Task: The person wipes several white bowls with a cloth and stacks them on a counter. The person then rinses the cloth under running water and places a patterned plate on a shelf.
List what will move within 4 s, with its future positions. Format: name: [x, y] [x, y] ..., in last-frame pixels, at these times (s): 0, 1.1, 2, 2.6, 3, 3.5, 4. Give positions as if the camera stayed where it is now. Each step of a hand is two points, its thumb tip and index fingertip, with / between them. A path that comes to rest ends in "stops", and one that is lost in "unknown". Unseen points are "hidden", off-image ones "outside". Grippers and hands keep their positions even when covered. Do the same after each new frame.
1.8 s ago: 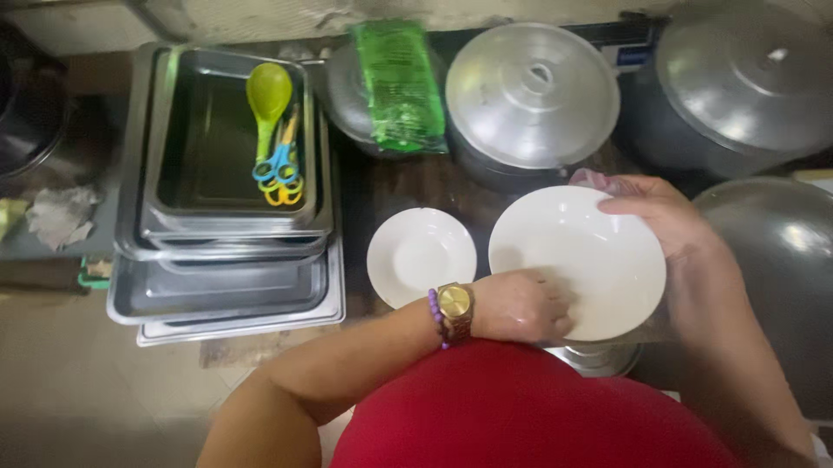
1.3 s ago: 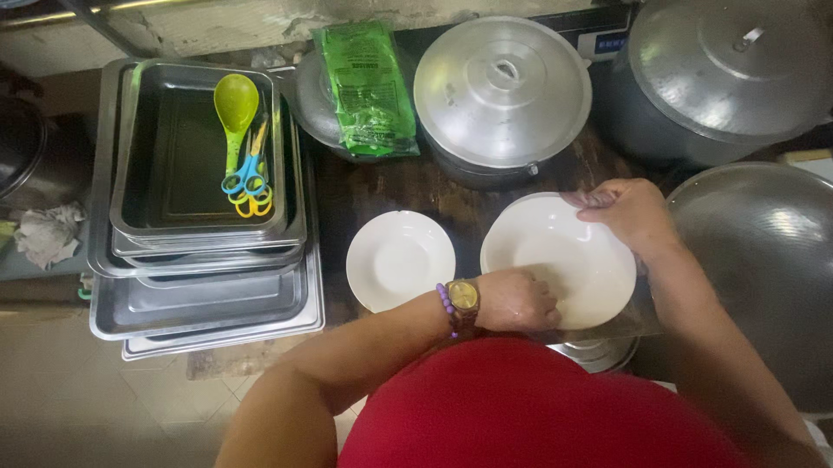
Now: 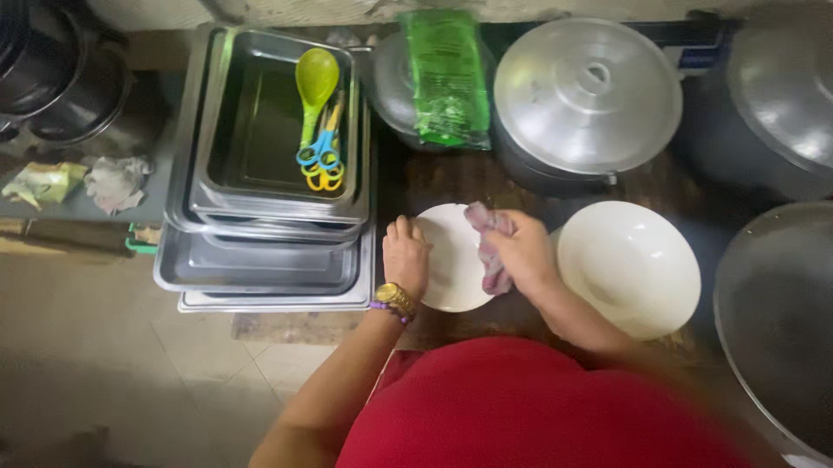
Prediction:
pink striped cloth: [491, 244] [439, 259] [469, 198] [462, 199] [465, 242] [526, 190] [469, 184]
white bowl: [452, 257] [447, 236] [454, 235] [467, 242] [448, 227] [454, 225] [461, 234]
left hand: [428, 245]/[415, 225] [400, 215]/[406, 219] [406, 201]/[421, 211] [422, 203]/[434, 212] [397, 189]/[434, 211] [400, 195]/[419, 218] [449, 203]/[454, 229]
right hand: [483, 232]/[483, 220] [420, 276]/[413, 249] [444, 236]/[454, 191] [445, 249]/[455, 191] [462, 267]/[446, 234] [507, 205]/[511, 190] [478, 207]/[475, 185]

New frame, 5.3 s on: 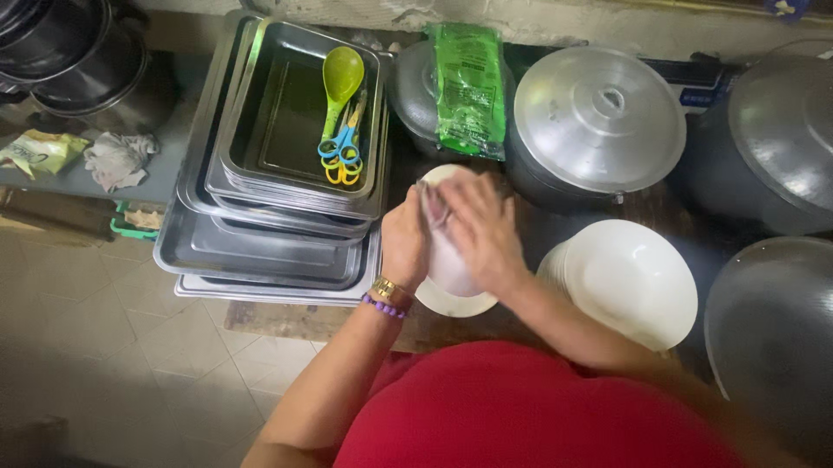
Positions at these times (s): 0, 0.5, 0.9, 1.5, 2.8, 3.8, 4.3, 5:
pink striped cloth: [442, 204] [605, 207] [632, 240] [641, 235] [491, 244] [458, 239] [477, 232] [487, 191]
white bowl: [449, 234] [584, 257] [629, 280] stops
white bowl: [456, 300] [456, 300] [456, 300] [456, 300] [455, 241] [454, 227] [445, 231] [467, 233]
left hand: [415, 191]/[428, 209] [580, 304]/[586, 292] [598, 334]/[601, 328] [599, 360]/[590, 333] [411, 234]/[407, 212] [423, 225]/[430, 226] [407, 214]/[415, 217] [418, 203]/[435, 219]
right hand: [454, 224]/[452, 188] [615, 206]/[593, 193] [645, 252]/[642, 237] [656, 238]/[653, 220] [490, 236]/[481, 217] [477, 234]/[484, 204] [468, 250]/[462, 220] [445, 234]/[458, 179]

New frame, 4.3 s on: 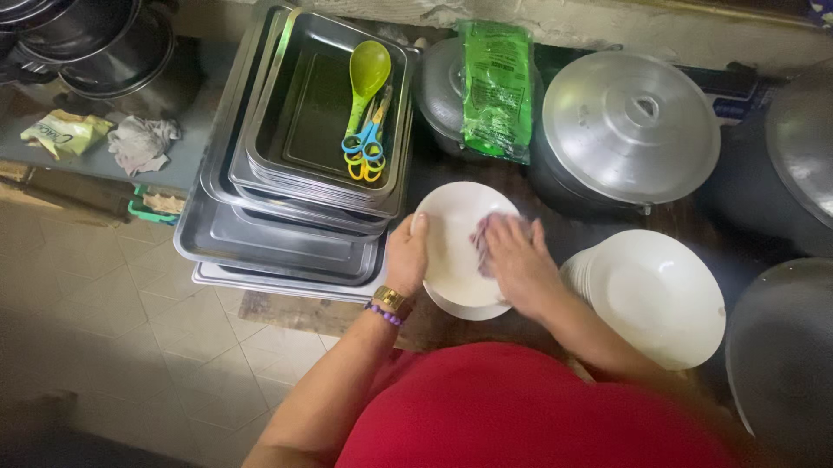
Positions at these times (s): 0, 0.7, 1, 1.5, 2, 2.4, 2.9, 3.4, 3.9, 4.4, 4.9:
pink striped cloth: [495, 241] [510, 200] [469, 262] [462, 278] [584, 204] [485, 238] [473, 213] [519, 176] [509, 203] [668, 231] [659, 251]
white bowl: [469, 244] [494, 249] [476, 241] [492, 262] [511, 247] [495, 243] [484, 229] [490, 244] [494, 255] [627, 300] [619, 301]
left hand: [422, 218]/[430, 221] [435, 208]/[451, 224] [415, 196]/[433, 223] [440, 200]/[457, 220] [440, 209]/[461, 223] [476, 211]/[481, 237] [444, 188]/[458, 212] [439, 194]/[460, 208] [458, 206]/[461, 239] [598, 353]/[605, 347] [597, 367]/[595, 351]
right hand: [484, 259]/[479, 227] [462, 242]/[479, 186] [463, 291]/[449, 250] [467, 305]/[453, 246] [553, 219]/[554, 191] [494, 243]/[508, 203] [469, 243]/[468, 213] [531, 186]/[514, 172] [513, 210]/[517, 179] [656, 258]/[646, 226] [652, 259]/[671, 261]

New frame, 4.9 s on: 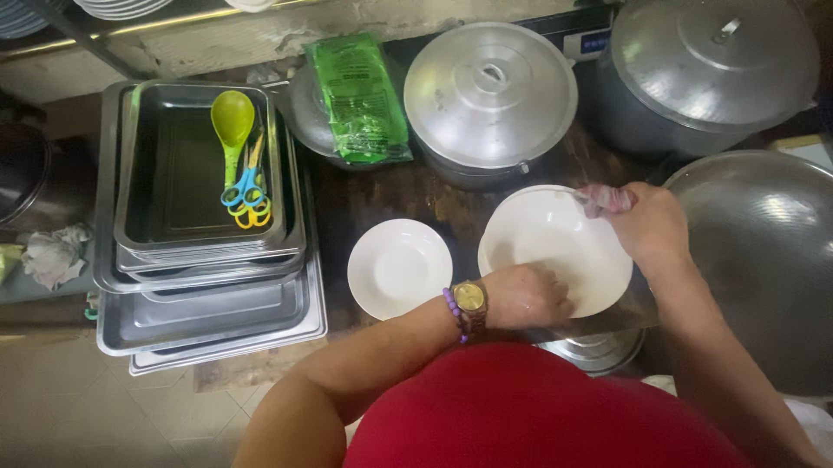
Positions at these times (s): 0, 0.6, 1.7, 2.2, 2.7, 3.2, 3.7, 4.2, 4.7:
pink striped cloth: [605, 200] [576, 198] [456, 235] [404, 225] [396, 205] [446, 192] [427, 211] [450, 227] [499, 196]
white bowl: [400, 269] [400, 269] [421, 246] [424, 233] [423, 229] [419, 235] [403, 235] [403, 233] [420, 230]
left hand: [559, 322]/[555, 307] [538, 313]/[534, 298] [395, 247]/[383, 230] [386, 226]/[396, 229] [376, 216]/[398, 222] [377, 213]/[397, 222] [364, 214]/[384, 222] [367, 207]/[402, 216] [376, 212]/[400, 218]
right hand: [600, 209]/[619, 206] [565, 190]/[559, 163] [444, 237]/[446, 233] [398, 253]/[391, 218] [400, 248]/[394, 220] [414, 235]/[421, 182] [421, 256]/[420, 207] [436, 260]/[426, 219] [481, 203]/[486, 187]

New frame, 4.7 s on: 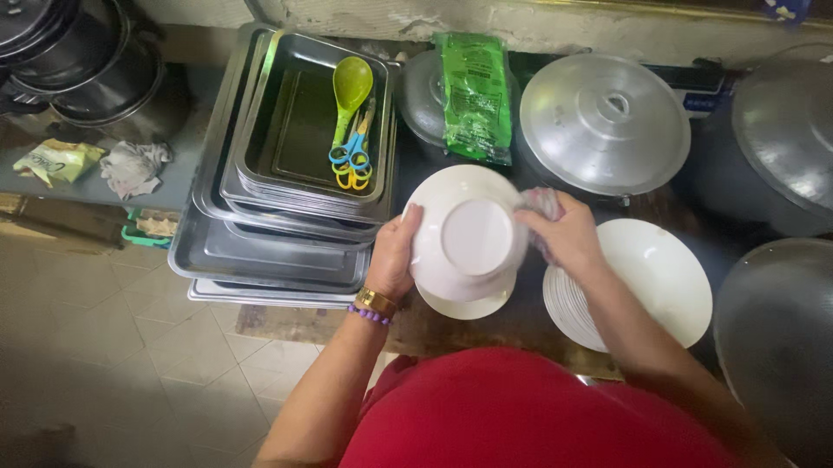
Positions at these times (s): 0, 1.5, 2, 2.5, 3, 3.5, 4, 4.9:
pink striped cloth: [540, 208] [460, 176] [540, 211] [661, 216] [655, 229] [634, 233] [535, 244] [473, 254]
white bowl: [467, 233] [476, 255] [544, 218] [627, 263] [621, 273] [642, 274] stops
white bowl: [465, 306] [465, 306] [465, 306] [465, 306] [465, 306] [465, 306] [459, 260] [459, 256]
left hand: [414, 209]/[435, 219] [442, 199]/[455, 229] [509, 225]/[505, 245] [587, 318]/[592, 314] [590, 355]/[584, 334] [575, 333]/[573, 317] [421, 250]/[405, 220] [423, 247]/[416, 237]
right hand: [522, 213]/[527, 197] [470, 193]/[461, 177] [554, 159]/[537, 153] [645, 242]/[642, 225] [650, 243]/[668, 233] [627, 226]/[634, 219] [532, 242]/[527, 224] [470, 249]/[469, 232]

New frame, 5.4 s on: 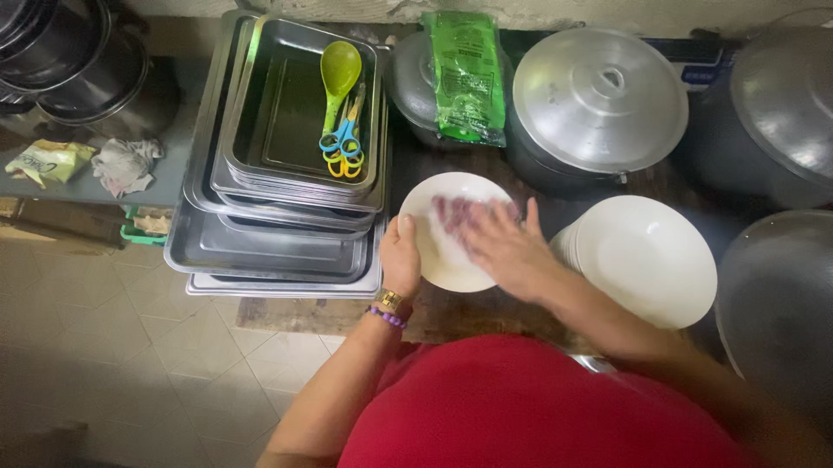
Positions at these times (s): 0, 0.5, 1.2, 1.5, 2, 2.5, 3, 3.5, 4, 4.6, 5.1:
pink striped cloth: [469, 217] [458, 243] [483, 222] [461, 271] [591, 216] [475, 224] [479, 175] [536, 167] [591, 170] [652, 226] [659, 253]
white bowl: [459, 231] [470, 226] [484, 242] [510, 260] [533, 262] [516, 250] [505, 241] [504, 232] [614, 247] [621, 287] [627, 304]
left hand: [408, 217]/[418, 218] [409, 196]/[422, 217] [417, 202]/[433, 219] [431, 197]/[446, 228] [442, 217]/[464, 227] [475, 218]/[470, 236] [472, 203]/[471, 229] [427, 182]/[450, 203] [572, 248]/[557, 257] [578, 331]/[586, 325] [580, 354]/[574, 336]
right hand: [475, 257]/[464, 226] [477, 278]/[467, 256] [481, 262]/[489, 221] [466, 316]/[456, 251] [561, 232]/[553, 205] [487, 263]/[511, 201] [490, 202]/[481, 168] [546, 186]/[544, 160] [615, 177]/[576, 159] [637, 250]/[643, 235] [665, 235]/[658, 233]

